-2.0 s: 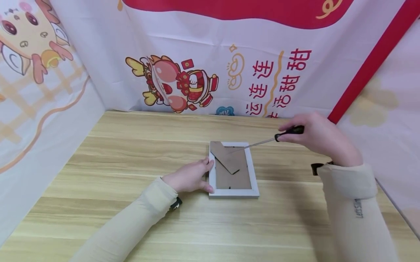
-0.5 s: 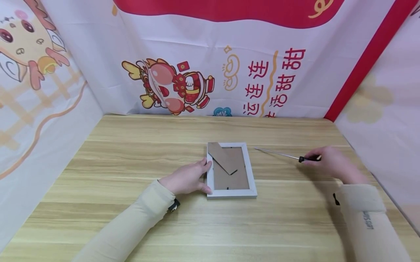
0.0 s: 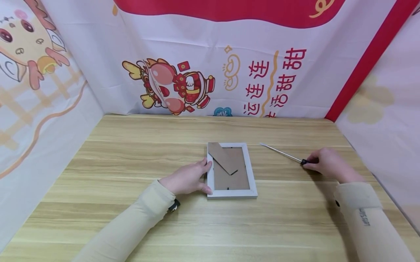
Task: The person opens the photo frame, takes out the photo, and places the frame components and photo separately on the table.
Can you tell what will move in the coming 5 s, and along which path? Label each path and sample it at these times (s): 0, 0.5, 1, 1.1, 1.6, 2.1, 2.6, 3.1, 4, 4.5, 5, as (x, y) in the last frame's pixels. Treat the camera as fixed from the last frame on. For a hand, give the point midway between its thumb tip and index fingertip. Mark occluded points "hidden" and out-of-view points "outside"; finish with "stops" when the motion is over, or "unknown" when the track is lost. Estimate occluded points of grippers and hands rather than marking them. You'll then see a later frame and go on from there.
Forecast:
right hand: (300, 166) (301, 165) (277, 149) (269, 146) (243, 146) (244, 151) (247, 159) (249, 167) (259, 195) (264, 188) (298, 161)

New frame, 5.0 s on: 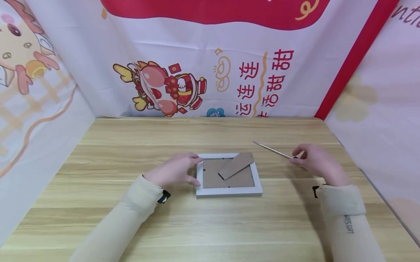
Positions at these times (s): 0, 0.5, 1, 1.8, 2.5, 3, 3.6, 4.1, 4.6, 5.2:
black and yellow screwdriver: (288, 157) (290, 157) (290, 158) (294, 148) (285, 139) (271, 147) (256, 160) (248, 164) (243, 166) (241, 165)
right hand: (288, 159) (299, 161) (299, 165) (297, 155) (290, 146) (277, 155) (265, 165) (257, 167) (252, 169) (249, 168)

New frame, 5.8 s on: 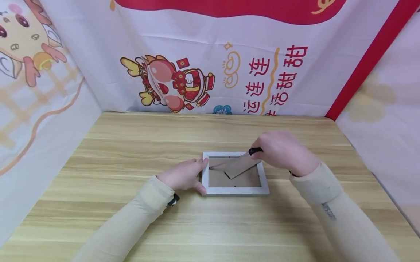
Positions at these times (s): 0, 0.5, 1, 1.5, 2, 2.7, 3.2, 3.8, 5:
black and yellow screwdriver: (240, 158) (228, 153) (218, 153) (213, 153) (210, 154) (217, 149) (218, 148) (212, 149) (214, 148)
right hand: (250, 159) (238, 149) (225, 138) (216, 136) (206, 135) (220, 142) (222, 142) (213, 138) (217, 140)

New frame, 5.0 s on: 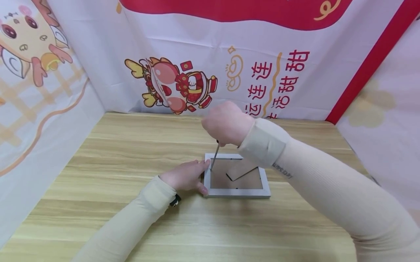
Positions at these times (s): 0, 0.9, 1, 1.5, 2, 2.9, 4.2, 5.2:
black and yellow screwdriver: (217, 149) (223, 148) (223, 147) (217, 149) (226, 144) (303, 152) (326, 167) (330, 167)
right hand: (220, 142) (228, 144) (227, 143) (221, 142) (239, 139) (305, 156) (322, 175) (324, 172)

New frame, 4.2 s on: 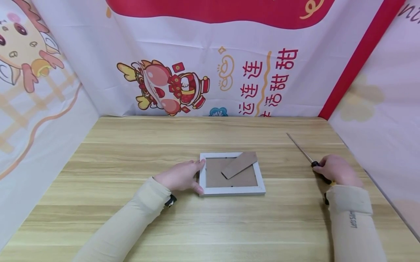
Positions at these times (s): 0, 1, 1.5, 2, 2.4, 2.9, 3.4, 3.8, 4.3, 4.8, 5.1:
pale grey photo frame: (232, 174) (232, 174) (232, 174) (232, 174) (231, 170) (232, 156) (231, 153) (229, 145) (224, 155) (223, 150) (223, 150)
brown backing board with stand: (231, 172) (231, 172) (231, 172) (231, 172) (231, 168) (232, 156) (231, 154) (229, 152) hidden hidden hidden
left hand: (203, 175) (203, 175) (202, 176) (203, 168) (207, 166) (203, 146) (201, 143) (198, 143) (195, 140) (199, 144) (198, 144)
right hand: (315, 169) (316, 167) (297, 151) (254, 167) (250, 166) (253, 147) (248, 145) (248, 155) (242, 166) (249, 147) (258, 134)

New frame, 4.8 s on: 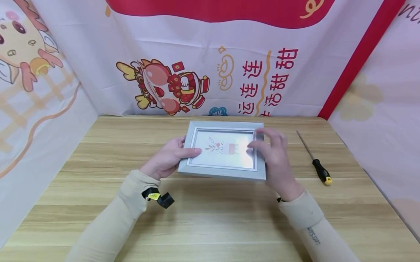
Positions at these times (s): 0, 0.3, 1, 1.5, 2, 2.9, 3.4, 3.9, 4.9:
pale grey photo frame: (223, 150) (222, 150) (220, 161) (223, 168) (224, 162) (266, 127) (267, 134) stops
white deer photo: (222, 149) (222, 150) (220, 163) (222, 169) stops
left hand: (199, 143) (198, 144) (199, 158) (199, 168) (200, 162) (204, 157) (203, 162) (203, 165) (203, 168)
right hand: (249, 147) (258, 134) (244, 150) (244, 153) (247, 148) (291, 116) (285, 125) (284, 136) (281, 129)

